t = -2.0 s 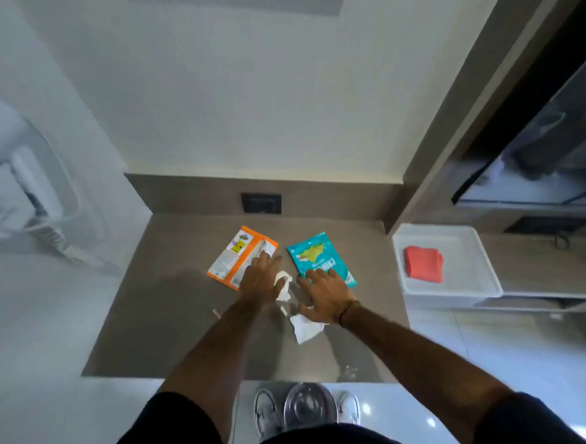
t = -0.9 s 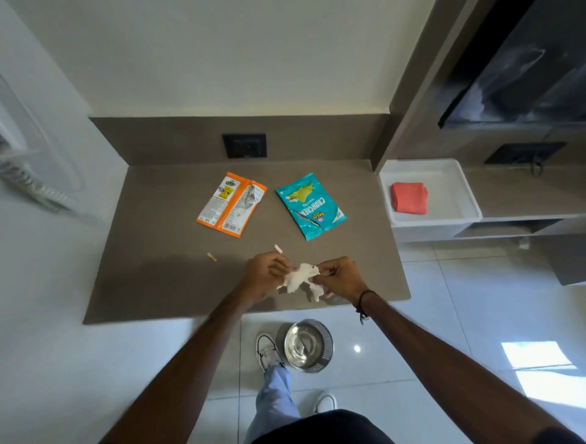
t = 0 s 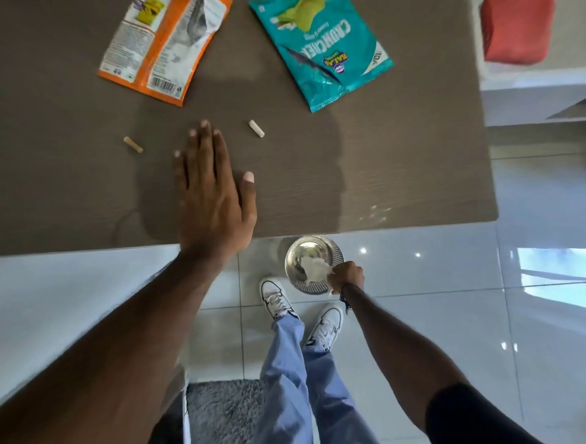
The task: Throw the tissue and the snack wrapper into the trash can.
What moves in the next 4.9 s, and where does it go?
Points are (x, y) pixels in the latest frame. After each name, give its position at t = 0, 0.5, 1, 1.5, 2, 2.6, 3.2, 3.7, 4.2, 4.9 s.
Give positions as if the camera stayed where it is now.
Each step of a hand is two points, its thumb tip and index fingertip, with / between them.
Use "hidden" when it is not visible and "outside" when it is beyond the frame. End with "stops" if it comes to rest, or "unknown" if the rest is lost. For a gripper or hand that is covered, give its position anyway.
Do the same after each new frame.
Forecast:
crumpled white tissue: (315, 268) (317, 266) (306, 258) stops
orange and white snack wrapper: (165, 41) (165, 41) (165, 41) (176, 32) (178, 28) outside (247, 79) (338, 252) hidden hidden
teal snack wrapper: (320, 41) (320, 41) (320, 41) (316, 50) (284, 14) (221, 64) (313, 147) (344, 277) (326, 267) (317, 272)
left hand: (241, 174)/(209, 136) (243, 173)/(209, 133) (240, 174)/(210, 138) (173, 63)/(100, 8) (169, 33)/(167, 22) outside (315, 177)/(314, 165) (234, 175)/(200, 146) (231, 168)/(192, 136) (223, 174)/(203, 152)
right hand: (335, 275)/(333, 272) (337, 277)/(333, 276) (325, 183)/(320, 181) (321, 35)/outside outside (172, 15)/(193, 16) (359, 220)/(360, 188) (388, 297)/(376, 283) (340, 270)/(339, 265) (314, 247)/(302, 246)

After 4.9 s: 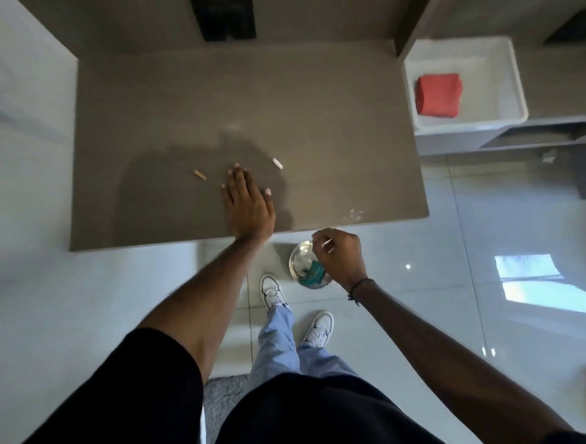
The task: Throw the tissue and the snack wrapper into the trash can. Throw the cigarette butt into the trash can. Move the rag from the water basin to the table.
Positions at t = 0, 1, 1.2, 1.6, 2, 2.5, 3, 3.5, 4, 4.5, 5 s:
orange-brown cigarette butt: (200, 175) (262, 201) (301, 240) hidden hidden hidden hidden hidden hidden hidden hidden
white cigarette butt: (277, 164) (300, 193) (327, 237) hidden hidden hidden hidden hidden hidden hidden hidden
folded red rag: (439, 95) (439, 95) (439, 95) (439, 95) (439, 95) (439, 95) (443, 96) (443, 96) (382, 150) (384, 155) hidden
left hand: (261, 194)/(246, 181) (263, 210)/(262, 208) (301, 244)/(299, 243) (302, 250)/(307, 249) (315, 206)/(322, 208) (410, 123)/(403, 124) (434, 99)/(423, 93) (441, 94)/(437, 80) (368, 161)/(358, 149) (338, 256)/(338, 256) (301, 287)/(297, 284)
right hand: (318, 236)/(310, 236) (298, 197)/(297, 195) (328, 244)/(325, 237) (356, 246)/(347, 244) (388, 209)/(377, 204) (460, 129)/(462, 125) (464, 95)/(470, 98) (449, 96)/(451, 97) (393, 160)/(405, 144) (370, 253)/(376, 254) (330, 277)/(339, 282)

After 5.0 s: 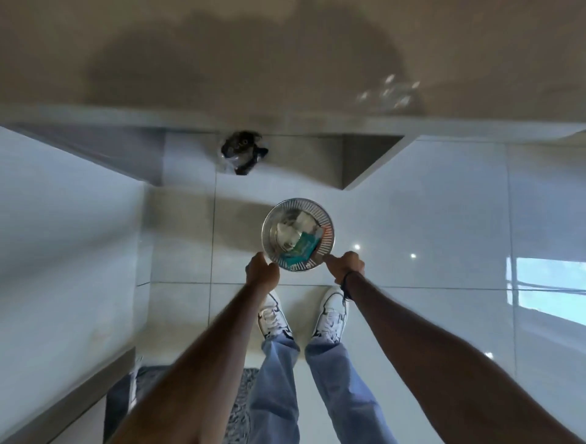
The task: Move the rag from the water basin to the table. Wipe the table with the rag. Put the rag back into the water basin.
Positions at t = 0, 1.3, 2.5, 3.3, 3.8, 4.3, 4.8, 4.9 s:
folded red rag: hidden outside outside (413, 6) stops
round metal trash can: (298, 234) (273, 230) (284, 217) (294, 230) (292, 239) (284, 242) (289, 248) (289, 248)
left hand: (271, 264)/(266, 257) (189, 257)/(186, 250) (200, 247)/(209, 241) (224, 254)/(224, 251) (244, 258)/(247, 251) (267, 270)/(267, 259) (251, 212)/(259, 200) (255, 173)/(266, 165)
right hand: (318, 254)/(333, 262) outside outside (519, 68)/(566, 97) (332, 242)/(337, 230) (313, 240)/(316, 237) (345, 231)/(334, 224) (371, 195)/(358, 198)

